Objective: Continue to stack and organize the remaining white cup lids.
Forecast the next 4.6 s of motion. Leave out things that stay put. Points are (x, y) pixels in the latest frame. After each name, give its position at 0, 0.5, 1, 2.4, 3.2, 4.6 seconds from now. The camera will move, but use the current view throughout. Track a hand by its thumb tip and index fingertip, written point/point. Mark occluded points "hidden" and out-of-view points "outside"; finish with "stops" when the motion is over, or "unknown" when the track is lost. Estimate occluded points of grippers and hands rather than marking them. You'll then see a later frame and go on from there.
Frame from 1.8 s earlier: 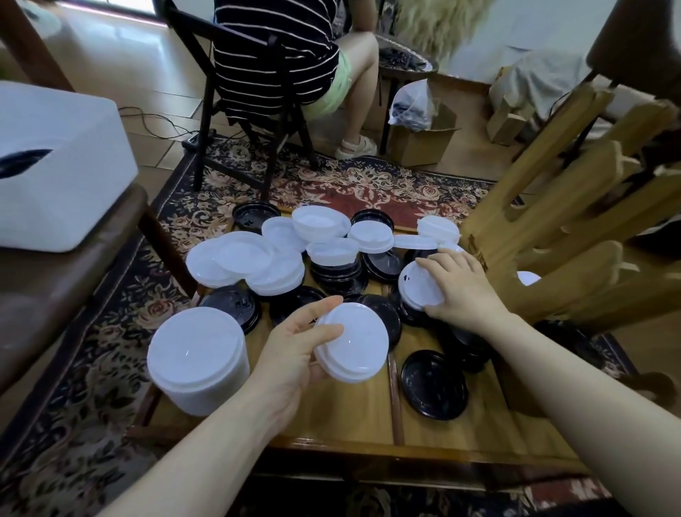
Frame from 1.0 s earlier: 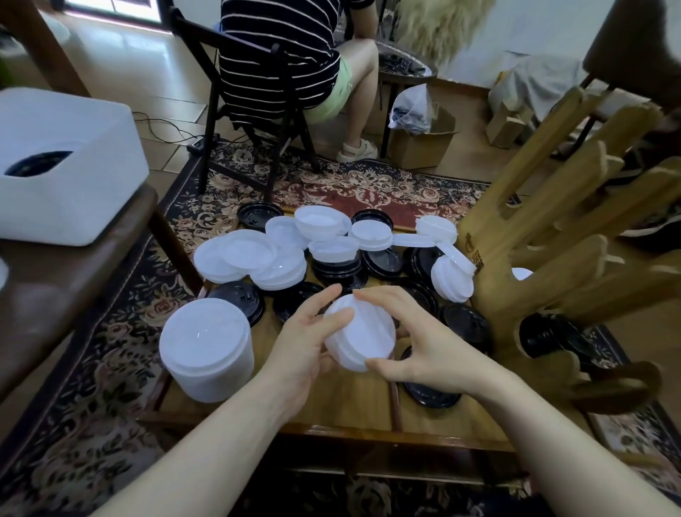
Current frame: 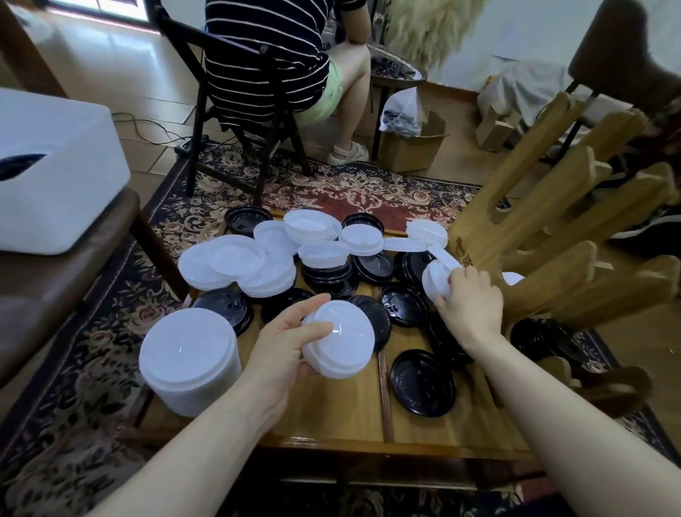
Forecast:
stack of white cup lids: (338, 339) (345, 344) (343, 343) (357, 345) (340, 339) (352, 346)
white cup lid: (439, 280) (384, 285) (356, 329) (365, 339) (343, 335) hidden
white cup lid: hidden (441, 286) (441, 286) (441, 286) (437, 276) (373, 332)
left hand: (331, 326)/(334, 297) (331, 319)/(337, 301) (329, 308)/(336, 295) (354, 328)/(356, 294) (331, 323)/(336, 298) (346, 318)/(346, 299)
right hand: (444, 294)/(456, 287) (410, 310)/(410, 297) (353, 356)/(364, 320) (349, 377)/(354, 296) (436, 285)/(435, 287) (371, 370)/(364, 286)

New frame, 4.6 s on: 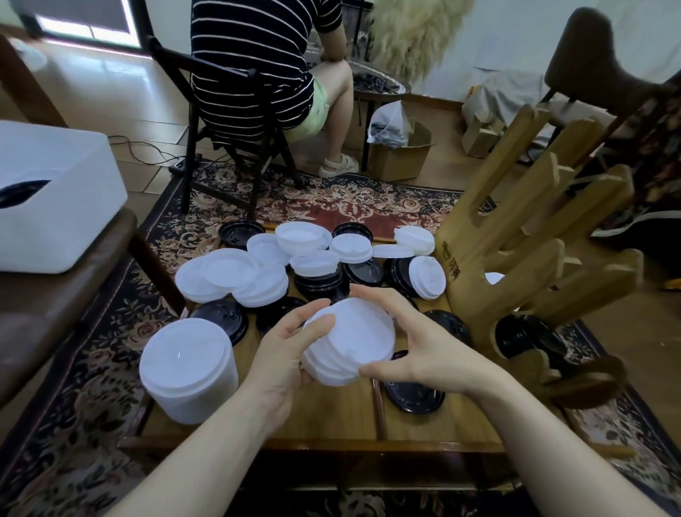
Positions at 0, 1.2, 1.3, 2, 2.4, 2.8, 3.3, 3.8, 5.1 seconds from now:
stack of white cup lids: (340, 348) (344, 337) (346, 335) (341, 324) (346, 323) (349, 328) (345, 332) (353, 333) (348, 342)
white cup lid: (359, 332) (351, 332) (353, 331) (351, 318) (353, 319) (354, 326) (350, 330) (357, 328) hidden
white cup lid: (427, 276) (427, 276) (427, 276) (427, 276) (427, 276) (427, 276) (427, 276) (427, 276) (358, 332)
left hand: (333, 320)/(334, 303) (327, 306)/(331, 288) (318, 309)/(332, 288) (318, 304)/(324, 280) (321, 308)/(326, 282) (321, 314)/(328, 282) (323, 303)/(325, 279) (352, 344)/(342, 287) (340, 323)/(339, 293)
right hand: (360, 368)/(350, 290) (329, 352)/(355, 298) (333, 352)/(357, 299) (352, 324)/(359, 292) (343, 327)/(359, 283) (339, 341)/(354, 286) (332, 359)/(346, 292) (356, 369)/(352, 277) (369, 390)/(349, 285)

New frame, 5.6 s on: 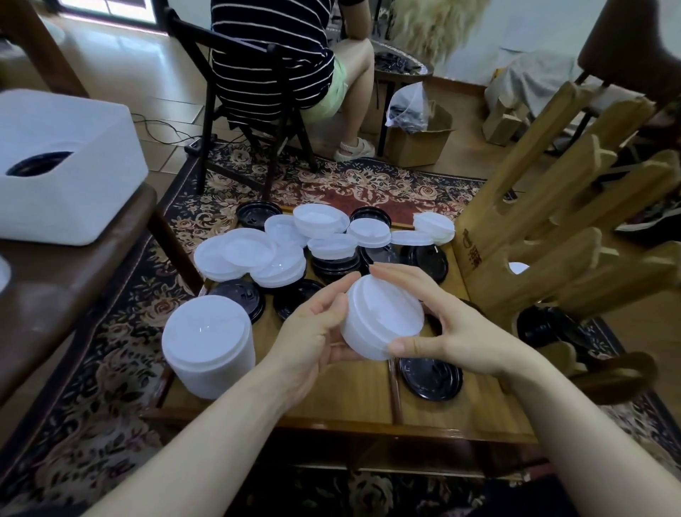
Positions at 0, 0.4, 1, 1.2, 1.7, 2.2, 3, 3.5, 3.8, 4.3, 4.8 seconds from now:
stack of white cup lids: (376, 320) (371, 319) (346, 310) (333, 309) (339, 307) (342, 312) (361, 321) (366, 313) (367, 314) (341, 303) (338, 303)
white cup lid: (387, 312) (381, 313) (350, 306) (337, 304) (343, 301) (345, 306) hidden hidden hidden hidden hidden
white cup lid: (332, 246) (332, 246) (332, 246) (332, 246) (363, 241) (398, 270) (380, 306) (375, 310) (375, 309) (345, 296) (340, 296)
white cup lid: (320, 220) (320, 220) (320, 220) (320, 220) (320, 220) (320, 220) (320, 220) (320, 220) (320, 220) (320, 220) (321, 240)
left hand: (350, 294)/(363, 277) (368, 307)/(362, 275) (345, 305)/(331, 268) (332, 303)/(320, 270) (339, 297)/(325, 265) (344, 295)/(325, 269) (351, 293)/(352, 273) (340, 297)/(350, 267) (346, 290)/(354, 268) (343, 298)/(325, 265) (339, 291)/(320, 268)
right hand: (383, 348)/(369, 271) (372, 348)/(365, 273) (384, 263)/(386, 239) (352, 258)/(348, 234) (381, 251)/(379, 254) (423, 286)/(412, 268) (376, 334)/(377, 260) (359, 328)/(376, 272) (358, 329)/(379, 272) (366, 255)/(363, 237) (354, 235)/(355, 240)

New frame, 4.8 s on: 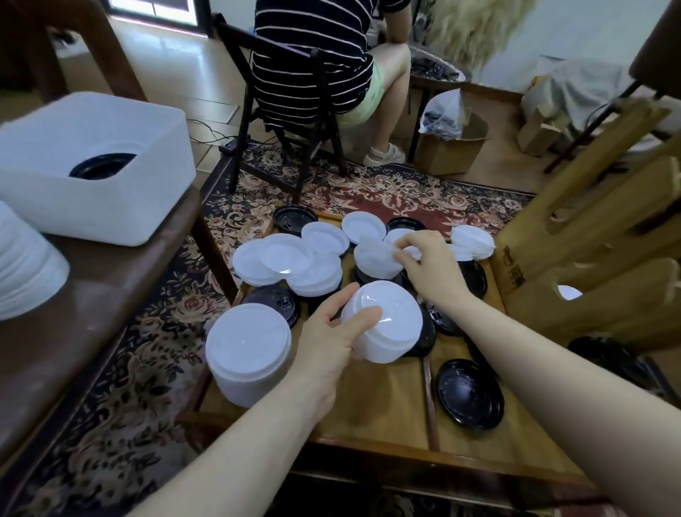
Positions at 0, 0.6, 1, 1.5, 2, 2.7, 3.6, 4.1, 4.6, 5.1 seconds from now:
stack of white cup lids: (382, 321) (386, 326) (409, 343) (410, 345) (405, 333) (410, 340) (397, 335) (384, 325) (382, 322) (391, 336)
white cup lid: (379, 259) (427, 302) (447, 321) (440, 330) (442, 324) (428, 333) (405, 329) (391, 318) (390, 317) hidden
white cup lid: hidden (378, 261) (378, 261) (378, 261) (378, 261) (378, 261) (378, 261) (368, 259) (437, 275) (427, 318)
left hand: (385, 309)/(364, 282) (389, 309)/(368, 280) (407, 326)/(404, 296) (404, 331)/(400, 299) (402, 320)/(391, 287) (420, 318)/(406, 292) (406, 334)/(391, 286) (391, 322)/(380, 279) (402, 311)/(371, 270) (400, 317)/(386, 282)
right hand: (396, 248)/(396, 253) (448, 332)/(444, 279) (447, 362)/(438, 271) (417, 350)/(413, 285) (428, 346)/(430, 276) (409, 356)/(414, 280) (415, 304)/(410, 269) (384, 266)/(383, 264) (465, 294)/(449, 275) (434, 355)/(440, 296)

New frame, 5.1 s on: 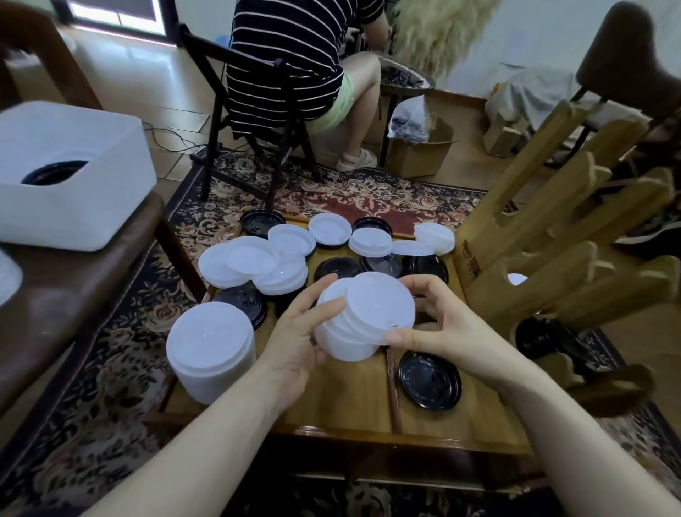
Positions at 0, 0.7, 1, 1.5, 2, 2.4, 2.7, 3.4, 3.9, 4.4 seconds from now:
stack of white cup lids: (346, 325) (359, 325) (360, 325) (363, 328) (363, 321) (363, 320) (364, 319) (361, 319) (345, 316) (343, 307)
white cup lid: (378, 306) (379, 312) (375, 313) (379, 316) (385, 299) (380, 309) (376, 313) (369, 311) (350, 311) (350, 302)
white cup lid: (370, 242) (370, 242) (370, 242) (370, 242) (370, 242) (370, 242) (370, 242) (370, 242) (367, 241) (380, 255)
left hand: (352, 305)/(342, 275) (346, 300)/(355, 279) (343, 295)/(355, 276) (356, 308)/(358, 275) (349, 304)/(353, 270) (351, 303)/(353, 268) (344, 303)/(354, 271) (367, 315)/(356, 267) (347, 311)/(339, 273) (352, 303)/(336, 268)
right hand: (381, 338)/(390, 285) (366, 329)/(379, 275) (356, 334)/(379, 281) (359, 337)/(378, 281) (384, 306)/(384, 267) (370, 329)/(381, 271) (361, 334)/(379, 278) (366, 351)/(362, 274) (357, 249)/(377, 216) (365, 265)/(377, 225)

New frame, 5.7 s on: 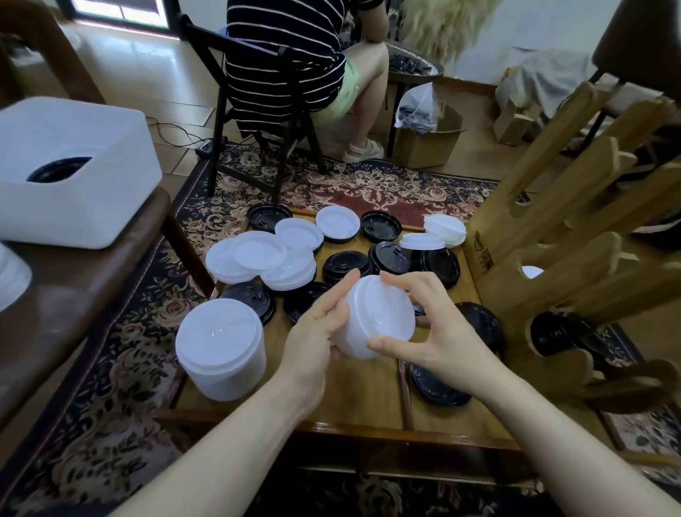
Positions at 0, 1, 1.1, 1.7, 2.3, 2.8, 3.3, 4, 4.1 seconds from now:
stack of white cup lids: (369, 319) (365, 306) (363, 304) (363, 305) (375, 321) (380, 313) (375, 311) stops
white cup lid: (382, 312) (371, 297) (368, 295) (371, 296) hidden hidden hidden hidden hidden
white cup lid: (421, 241) (417, 240) (417, 240) (430, 258) (399, 301) stops
left hand: (348, 296)/(362, 271) (366, 300)/(358, 268) (363, 298)/(354, 266) (376, 299)/(355, 264) (373, 304)/(365, 272) (353, 294)/(362, 269) (353, 295)/(366, 270) (359, 297)/(368, 269) (366, 293)/(369, 268)
right hand: (371, 342)/(377, 276) (418, 246)/(423, 226) (421, 246)/(426, 230) (430, 277)/(434, 260) (399, 333)/(395, 309) (380, 325)/(394, 262) (370, 319)/(393, 273) (389, 307)/(395, 270) (381, 307)/(396, 270)

